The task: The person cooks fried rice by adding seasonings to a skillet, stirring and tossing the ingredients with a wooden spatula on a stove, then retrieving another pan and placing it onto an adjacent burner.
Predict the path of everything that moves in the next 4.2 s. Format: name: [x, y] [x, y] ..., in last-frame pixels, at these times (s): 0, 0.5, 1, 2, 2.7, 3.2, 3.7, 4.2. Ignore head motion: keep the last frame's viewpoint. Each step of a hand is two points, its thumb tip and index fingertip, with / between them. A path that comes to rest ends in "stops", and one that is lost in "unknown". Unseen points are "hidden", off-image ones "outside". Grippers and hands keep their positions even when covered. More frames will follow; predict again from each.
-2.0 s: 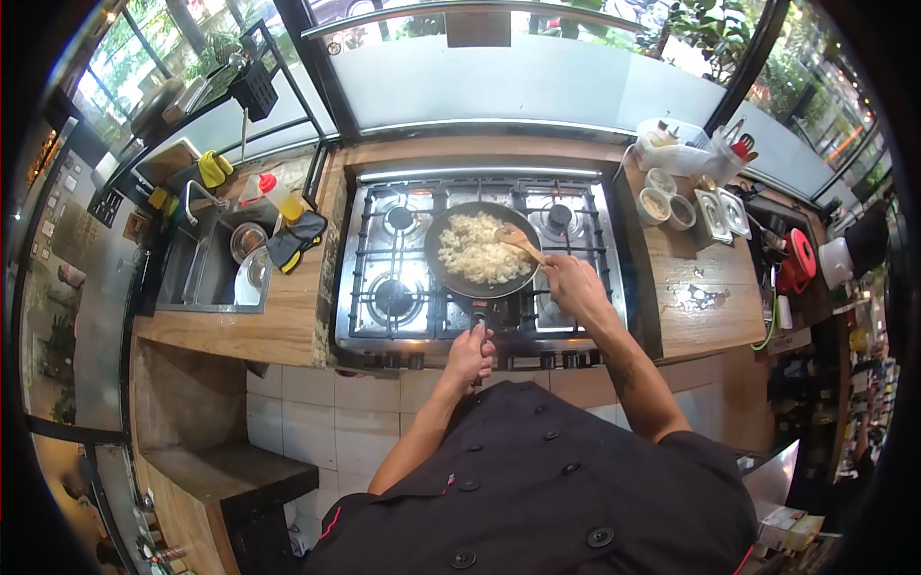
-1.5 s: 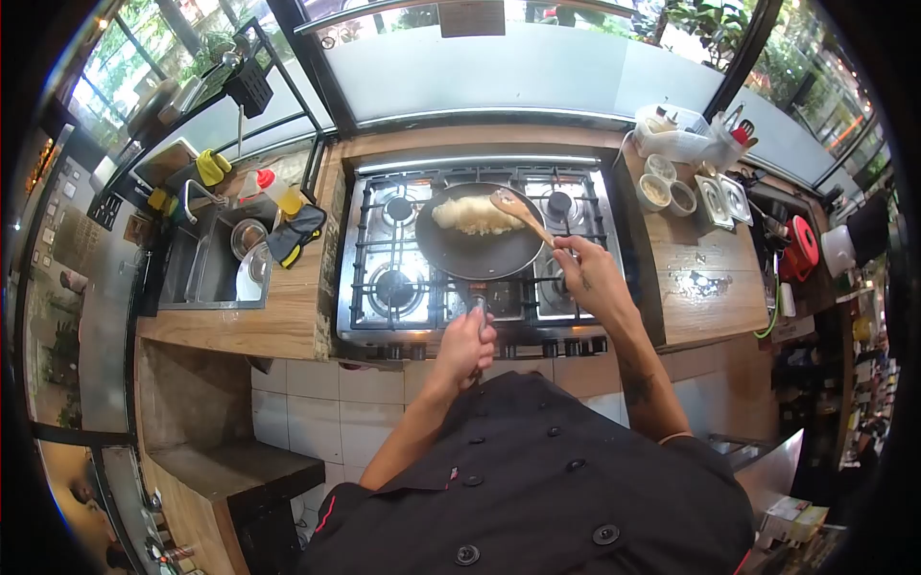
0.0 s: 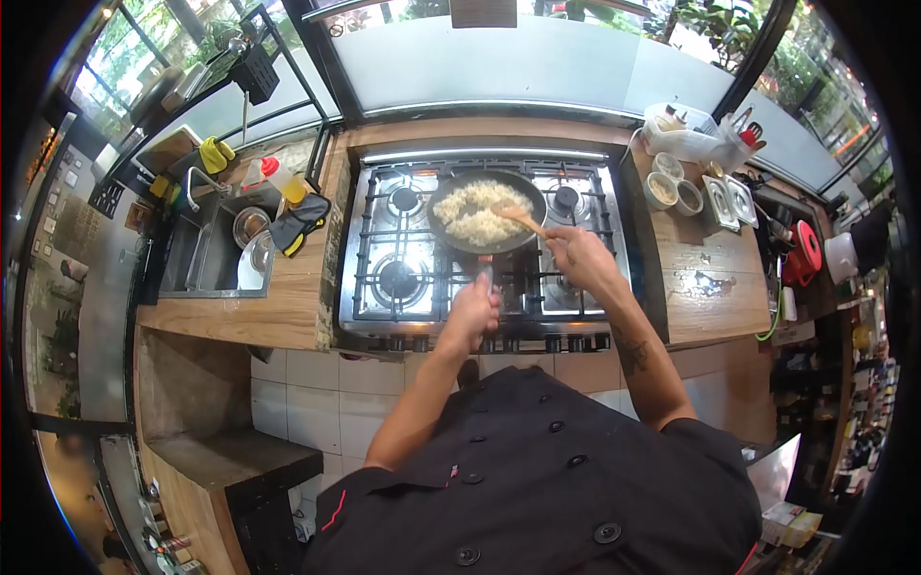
large black skillet of rice: [486, 211] [489, 218] [485, 230] [488, 224] stops
wooden spatula: [524, 220] [527, 210] [498, 239] [527, 207] [512, 260] stops
left hand: [483, 277]/[497, 294] [484, 292]/[498, 309] [482, 312]/[493, 325] [486, 304]/[497, 320] [460, 343]/[475, 355] [475, 344]/[483, 349] [544, 405]/[541, 414] [716, 351]/[707, 361]
right hand: [553, 244]/[552, 239] [565, 245]/[563, 236] [518, 253]/[517, 249] [555, 238]/[553, 228] [554, 258]/[559, 248] [681, 335]/[680, 333] [782, 314]/[780, 313] [808, 292]/[806, 288]

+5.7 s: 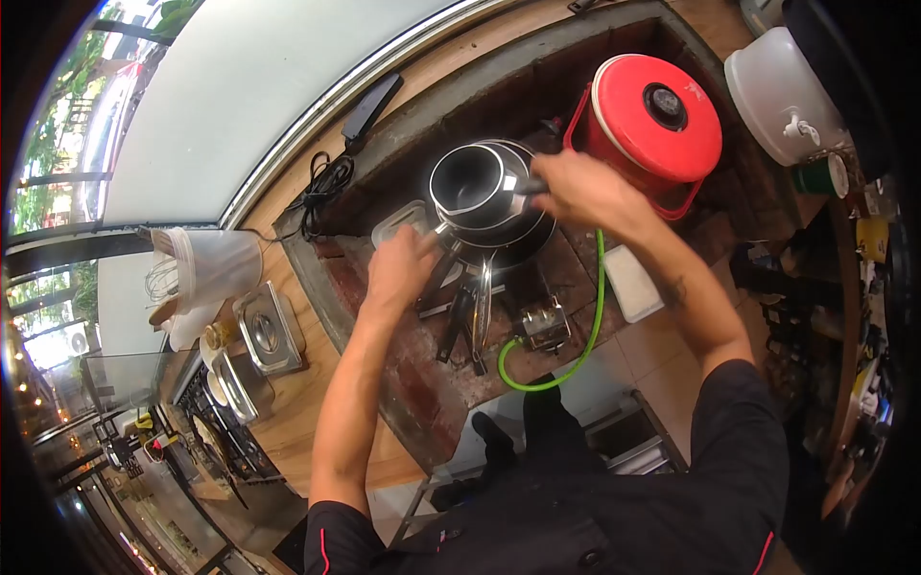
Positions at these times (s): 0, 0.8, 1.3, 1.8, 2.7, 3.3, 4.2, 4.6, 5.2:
small empty black frying pan: [515, 216] [512, 212] [505, 210] [523, 178] [583, 123] [288, 456] [216, 481] [215, 455] [217, 450]
nested saucepans with wooden handle: [476, 191] [482, 186] [475, 207] [441, 252] [442, 243] [289, 548] hidden hidden hidden
left hand: [434, 253]/[414, 245] [464, 274]/[452, 261] [462, 310]/[456, 287] [483, 298]/[485, 285] [496, 271]/[474, 254] [316, 536]/[324, 520] [233, 509]/[237, 509] [221, 492]/[230, 488] [265, 514]/[268, 511]
right hand: [539, 197]/[537, 177] [478, 307]/[492, 285] [467, 294]/[462, 288] [506, 253]/[505, 247] [578, 264]/[586, 241] [322, 526]/[321, 516] [280, 511]/[286, 510] [255, 495]/[262, 492] [252, 477]/[256, 475]

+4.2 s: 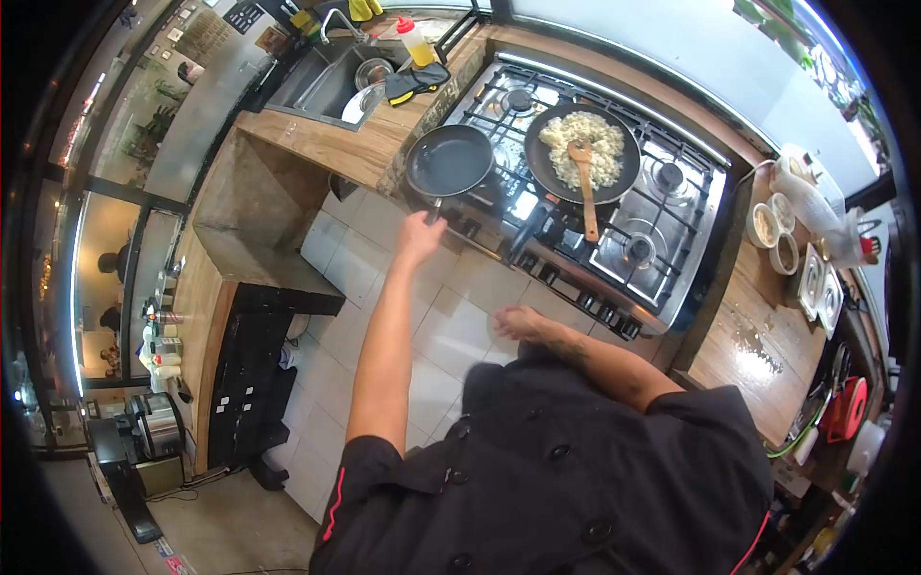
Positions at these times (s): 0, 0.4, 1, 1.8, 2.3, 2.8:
small empty black frying pan: [449, 161] [472, 146] [485, 148] stops
black stove knob: [469, 229] [455, 222] [439, 213] [432, 211] [429, 214] hidden
left hand: [444, 223]/[436, 230] [427, 178]/[431, 192] [339, 256]/[338, 256] [395, 200]/[406, 213] [400, 181]/[407, 188] [387, 252]/[389, 259]
right hand: [496, 316]/[495, 323] [453, 247]/[454, 254] [451, 222]/[455, 225] [440, 218]/[458, 227] [440, 268]/[446, 275] [462, 328]/[464, 330]

